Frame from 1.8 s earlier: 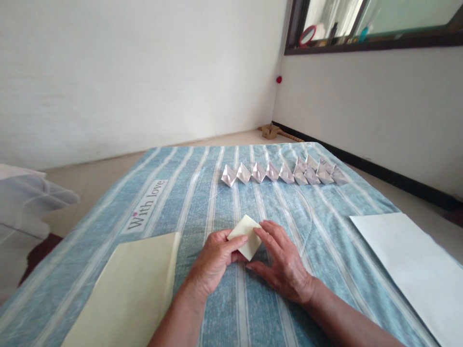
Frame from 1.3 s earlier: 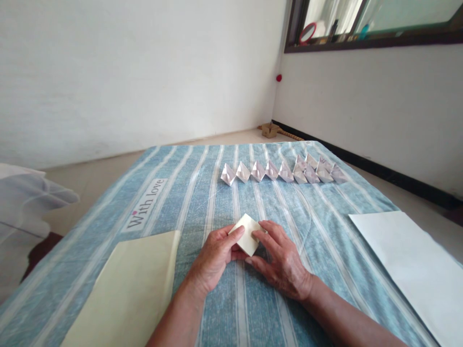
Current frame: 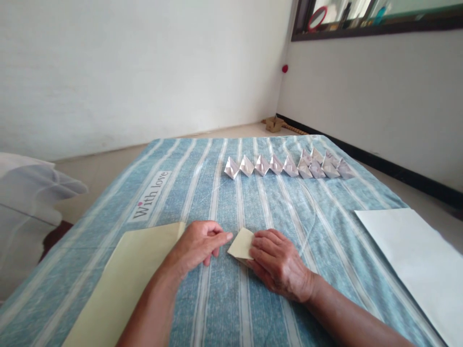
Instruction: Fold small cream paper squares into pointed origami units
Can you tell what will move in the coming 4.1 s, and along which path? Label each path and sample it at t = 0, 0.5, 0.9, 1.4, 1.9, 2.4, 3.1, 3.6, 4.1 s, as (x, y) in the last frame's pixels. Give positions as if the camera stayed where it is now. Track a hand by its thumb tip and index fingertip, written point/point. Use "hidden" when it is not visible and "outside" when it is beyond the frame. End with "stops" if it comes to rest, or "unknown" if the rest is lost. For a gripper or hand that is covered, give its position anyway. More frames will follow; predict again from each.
left hand: (235, 236)/(224, 248) (234, 263)/(234, 259) (234, 258)/(233, 263) (233, 254)/(231, 263) (230, 252)/(229, 262) (228, 250)/(228, 260) (227, 252)/(227, 261) stops
right hand: (249, 261)/(249, 262) (249, 259)/(252, 263) (254, 252)/(250, 258) (261, 245)/(252, 237) (264, 242)/(259, 239) (257, 239)/(253, 242) (246, 239)/(246, 242) (247, 233)/(253, 246) (246, 232)/(253, 245)

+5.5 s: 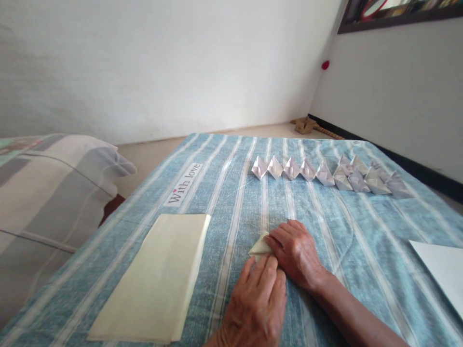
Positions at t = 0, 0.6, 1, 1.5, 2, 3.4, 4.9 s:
left hand: (278, 293)/(284, 275) (284, 300)/(277, 270) (285, 299)/(276, 270) (284, 296)/(275, 267) stops
right hand: (268, 234)/(275, 248) (270, 234)/(275, 250) (269, 234)/(276, 249) (269, 233)/(275, 249) (269, 232)/(275, 249) (271, 239)/(278, 247) (281, 227)/(282, 234)

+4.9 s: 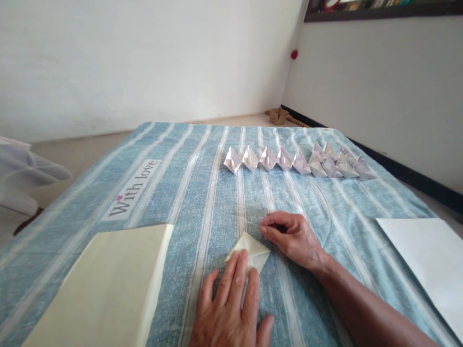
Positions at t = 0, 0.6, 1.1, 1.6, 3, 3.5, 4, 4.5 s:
left hand: (263, 304)/(256, 273) (264, 306)/(255, 273) (264, 306)/(255, 273) (264, 306)/(255, 273) (264, 305)/(257, 273) (261, 304)/(256, 273) (263, 305)/(256, 274) (272, 305)/(257, 274)
right hand: (260, 229)/(261, 237) (258, 254)/(255, 236) (263, 244)/(258, 240) (268, 235)/(259, 237) (251, 263)/(243, 233) (252, 262)/(245, 234) (251, 237)/(249, 244) (250, 236)/(250, 244)

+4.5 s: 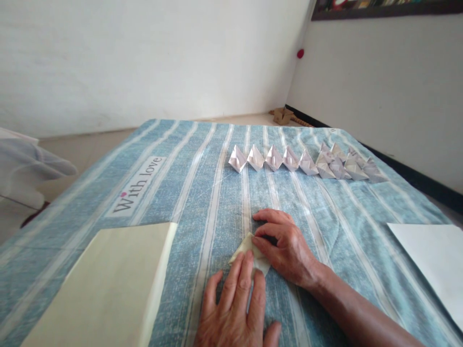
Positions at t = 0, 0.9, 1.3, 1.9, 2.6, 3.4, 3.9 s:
left hand: (279, 310)/(262, 277) (276, 312)/(262, 275) (275, 310)/(260, 276) (274, 310)/(262, 275) (275, 312)/(261, 275) (275, 310)/(261, 270) (270, 308)/(260, 267)
right hand: (255, 236)/(255, 245) (256, 236)/(254, 247) (256, 236)/(256, 246) (256, 235)/(256, 246) (255, 235)/(257, 244) (280, 271)/(264, 259) (274, 272)/(262, 255)

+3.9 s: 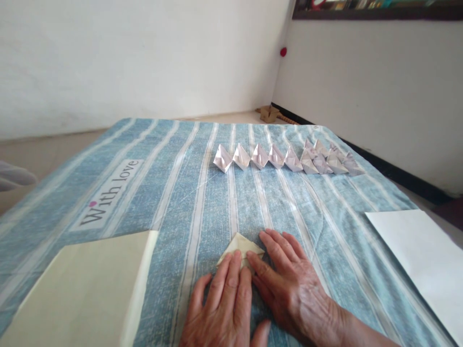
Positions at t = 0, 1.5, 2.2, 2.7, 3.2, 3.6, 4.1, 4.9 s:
folded cream paper square: (242, 251) (243, 254) (243, 257) (236, 253) (237, 253) (235, 259) (233, 266) (238, 249)
left hand: (260, 309)/(249, 268) (260, 312)/(248, 272) (263, 317)/(250, 274) (261, 316)/(254, 267) (258, 323)/(248, 275) (260, 318)/(245, 280) (245, 323)/(234, 291) (249, 324)/(246, 281)
right hand: (262, 272)/(250, 256) (262, 275)/(265, 255) (268, 275)/(263, 259) (254, 293)/(238, 263) (253, 291)/(236, 265) (251, 291)/(237, 265) (253, 289)/(235, 263) (248, 296)/(232, 266)

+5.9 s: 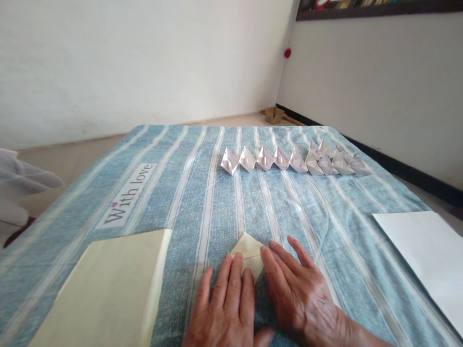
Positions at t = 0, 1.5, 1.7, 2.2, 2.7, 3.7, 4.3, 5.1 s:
folded cream paper square: (248, 254) (248, 256) (250, 257) (251, 255) (251, 257) (236, 270) (241, 277) (246, 271)
left hand: (266, 319)/(250, 275) (260, 315)/(247, 275) (256, 303)/(246, 272) (239, 264)/(241, 249) (239, 261)/(243, 258) (256, 273)/(242, 256) (222, 279)/(222, 254) (235, 286)/(246, 283)
right hand: (276, 277)/(259, 256) (276, 273)/(262, 255) (276, 263)/(265, 246) (269, 263)/(264, 239) (271, 258)/(268, 230) (253, 287)/(246, 266) (269, 277)/(253, 273) (262, 288)/(255, 286)

